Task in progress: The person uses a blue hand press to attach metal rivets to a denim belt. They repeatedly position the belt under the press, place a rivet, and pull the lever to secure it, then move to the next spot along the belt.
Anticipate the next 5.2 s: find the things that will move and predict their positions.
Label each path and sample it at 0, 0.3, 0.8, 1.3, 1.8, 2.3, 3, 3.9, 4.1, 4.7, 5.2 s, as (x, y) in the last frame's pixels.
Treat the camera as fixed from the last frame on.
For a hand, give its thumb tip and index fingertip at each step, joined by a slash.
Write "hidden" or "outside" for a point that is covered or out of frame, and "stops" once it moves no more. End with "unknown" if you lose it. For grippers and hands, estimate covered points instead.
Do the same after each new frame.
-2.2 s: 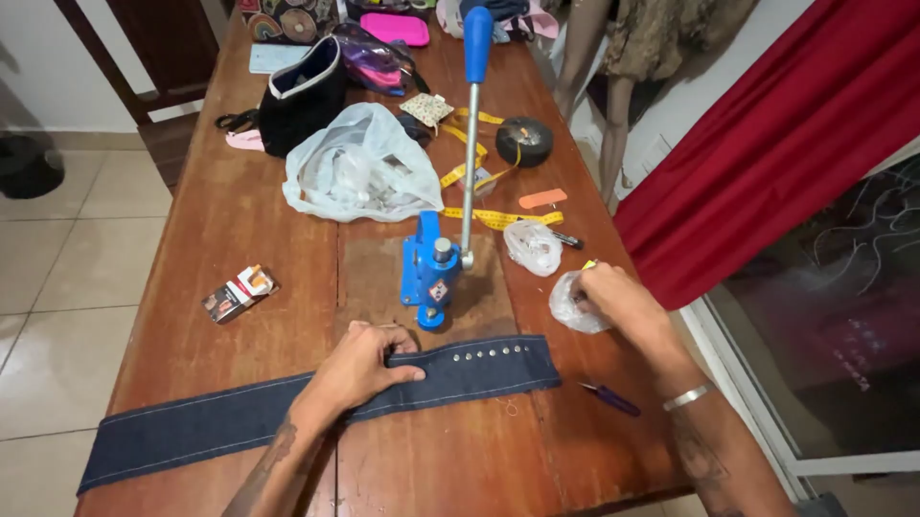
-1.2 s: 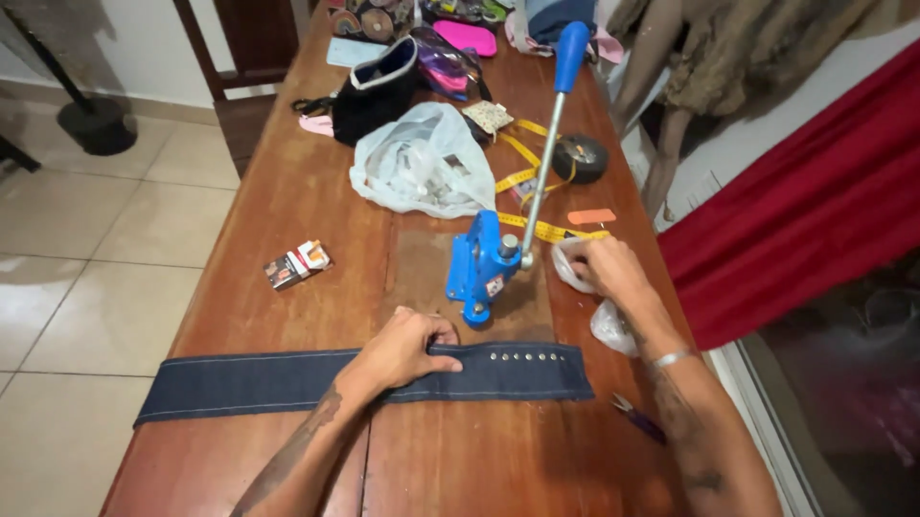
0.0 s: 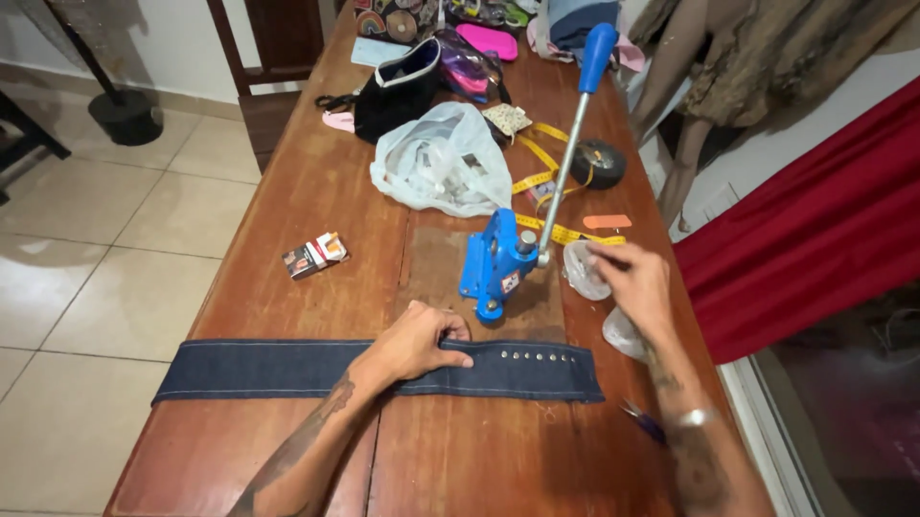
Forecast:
dark blue denim belt: (331, 365) (327, 365) (326, 364) (322, 368) (331, 370) (329, 366) (326, 358) (357, 335) stops
left hand: (466, 368)/(464, 348) (463, 369)/(460, 348) (462, 369)/(460, 346) (462, 364)/(463, 348) (478, 335)/(473, 336) (479, 300)/(475, 315) (474, 290)/(469, 309) (492, 311)/(492, 292) (493, 314)/(492, 300) stops
right hand: (587, 265)/(585, 248) (539, 295)/(541, 284) (484, 309)/(516, 285) (507, 346)/(507, 320) (508, 332)/(501, 336) (500, 304)/(506, 316) (479, 281)/(488, 302) (488, 297)/(491, 289) (501, 301)/(503, 291) (642, 323)/(635, 321) (640, 326)/(641, 321)

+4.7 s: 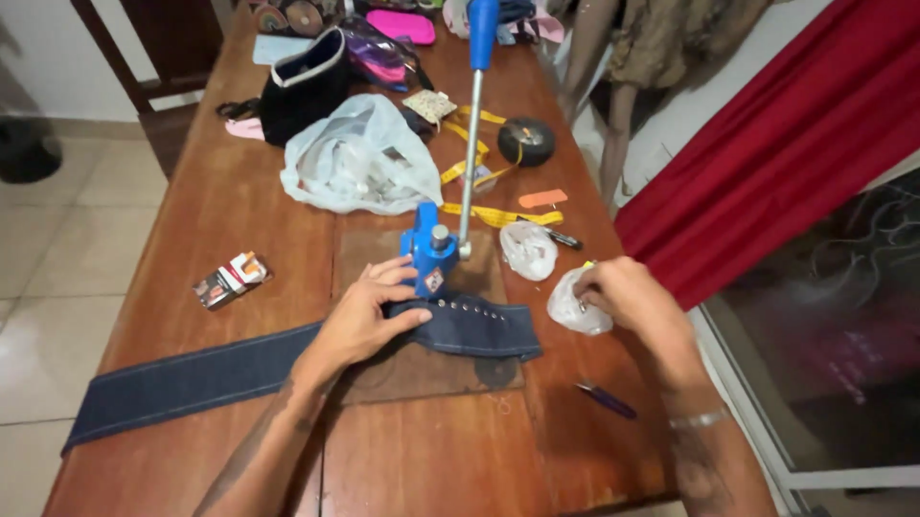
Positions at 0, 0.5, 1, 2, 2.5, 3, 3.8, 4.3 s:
dark blue denim belt: (287, 356) (287, 361) (283, 363) (281, 357) (284, 359) (274, 373) (286, 370) (277, 369)
left hand: (429, 315)/(428, 303) (432, 316)/(431, 305) (428, 316)/(425, 301) (425, 313)/(427, 297) (428, 313)/(430, 300) (419, 304)/(432, 306) (416, 305)/(426, 312) (411, 299)/(426, 306)
right hand: (585, 296)/(578, 295) (585, 298)/(585, 294) (536, 295)/(535, 280) (441, 292)/(446, 286) (438, 294)/(447, 285) (437, 297)/(446, 294) stops

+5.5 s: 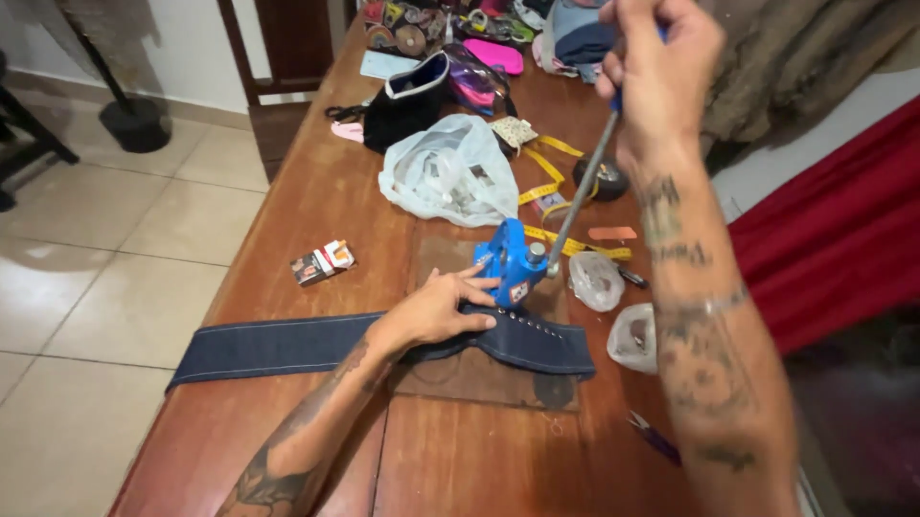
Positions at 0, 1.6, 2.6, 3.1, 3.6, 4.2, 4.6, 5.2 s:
dark blue denim belt: (352, 339) (347, 334) (350, 337) (351, 332) (358, 341) (343, 358) (371, 337) (376, 347)
metal press lever with blue grip: (602, 144) hidden (612, 137) (583, 147) stops
left hand: (492, 325)/(507, 310) (494, 321)/(503, 302) (495, 322)/(501, 308) (486, 307)/(499, 277) (503, 309)/(481, 312) (497, 313)/(483, 318) (506, 381)/(492, 375) (509, 376)/(508, 371)

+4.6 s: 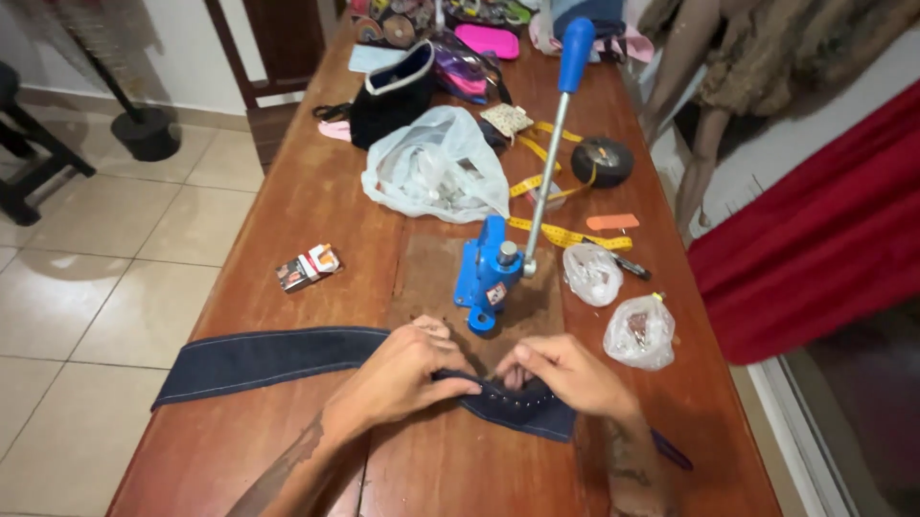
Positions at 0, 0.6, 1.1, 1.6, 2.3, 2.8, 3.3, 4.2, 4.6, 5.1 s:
dark blue denim belt: (345, 348) (352, 358) (331, 374) (316, 383) (313, 383) (331, 391) (346, 395) (334, 389) stops
left hand: (483, 389)/(471, 381) (484, 384)/(485, 378) (474, 388)/(471, 378) (454, 367)/(448, 362) (465, 378)/(461, 374) (470, 375)/(474, 367) (475, 380)/(479, 374) (472, 374)/(477, 369) stops
right hand: (508, 361)/(500, 382) (492, 370)/(486, 386) (520, 335)/(515, 315) (482, 324)/(493, 308) (542, 404)/(538, 381) (535, 365)/(536, 339) (596, 275)/(588, 270) (601, 269)/(599, 260) (590, 270)/(594, 254) (493, 316)/(513, 285)

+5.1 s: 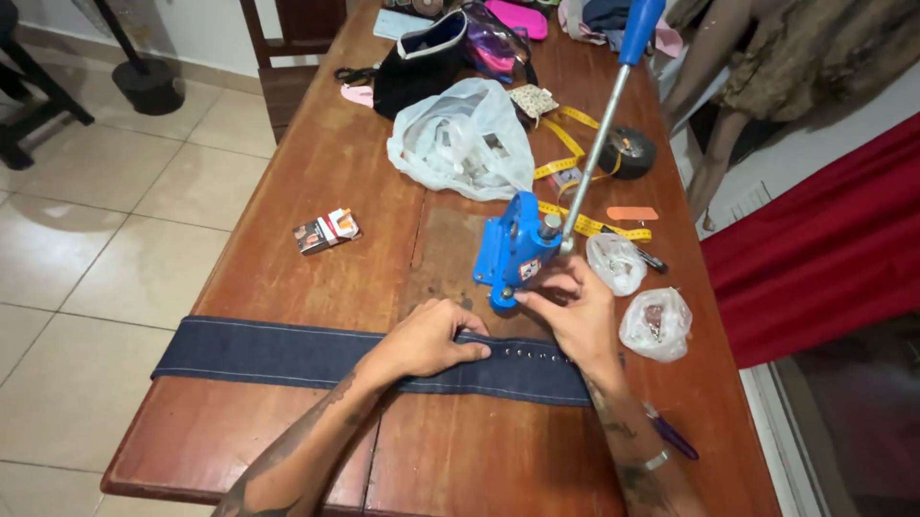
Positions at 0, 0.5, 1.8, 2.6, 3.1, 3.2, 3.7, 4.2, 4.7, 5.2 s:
dark blue denim belt: (348, 356) (348, 356) (332, 352) (329, 350) (332, 347) (335, 346) (358, 331) (363, 334) (368, 332) (376, 329)
left hand: (488, 353)/(489, 349) (487, 354)/(488, 350) (495, 289)/(477, 307) (495, 281)/(480, 300) (490, 287)/(475, 301) (489, 289)/(476, 292) (508, 300)/(512, 282) (507, 303)/(506, 294) stops
right hand: (517, 298)/(539, 268) (504, 299)/(528, 284) (515, 293)/(524, 304) (503, 282)/(500, 281) (506, 289)/(507, 284) (506, 290)/(509, 285) (505, 288)/(508, 282) (528, 300)/(538, 285) (671, 307)/(669, 292) (649, 335)/(643, 326)

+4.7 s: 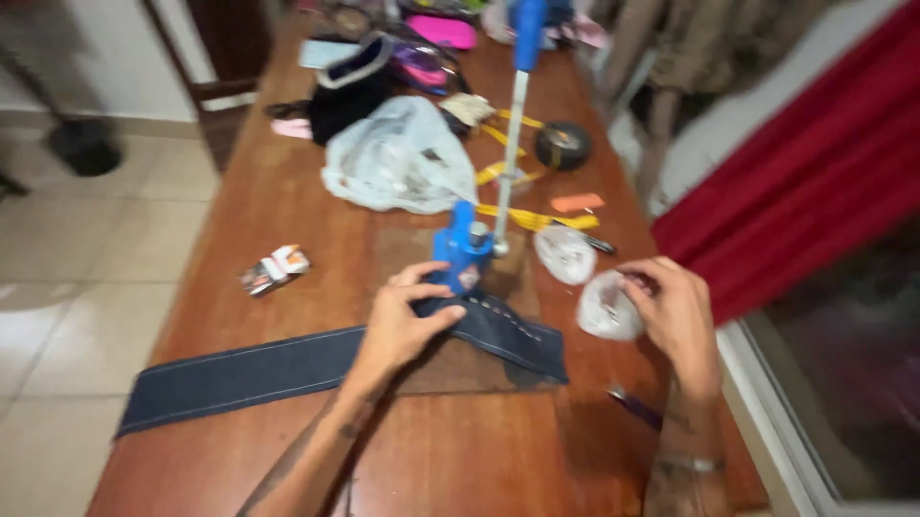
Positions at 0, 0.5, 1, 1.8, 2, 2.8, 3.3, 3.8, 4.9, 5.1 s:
right hand: (620, 284)/(615, 270) (611, 313)/(605, 306) (621, 319)/(613, 311) (621, 311)/(615, 306) (628, 315)/(625, 304) (610, 278)/(608, 267) (505, 285)/(505, 277) (470, 295)/(468, 286) (469, 294)/(472, 291) (473, 289)/(477, 289)

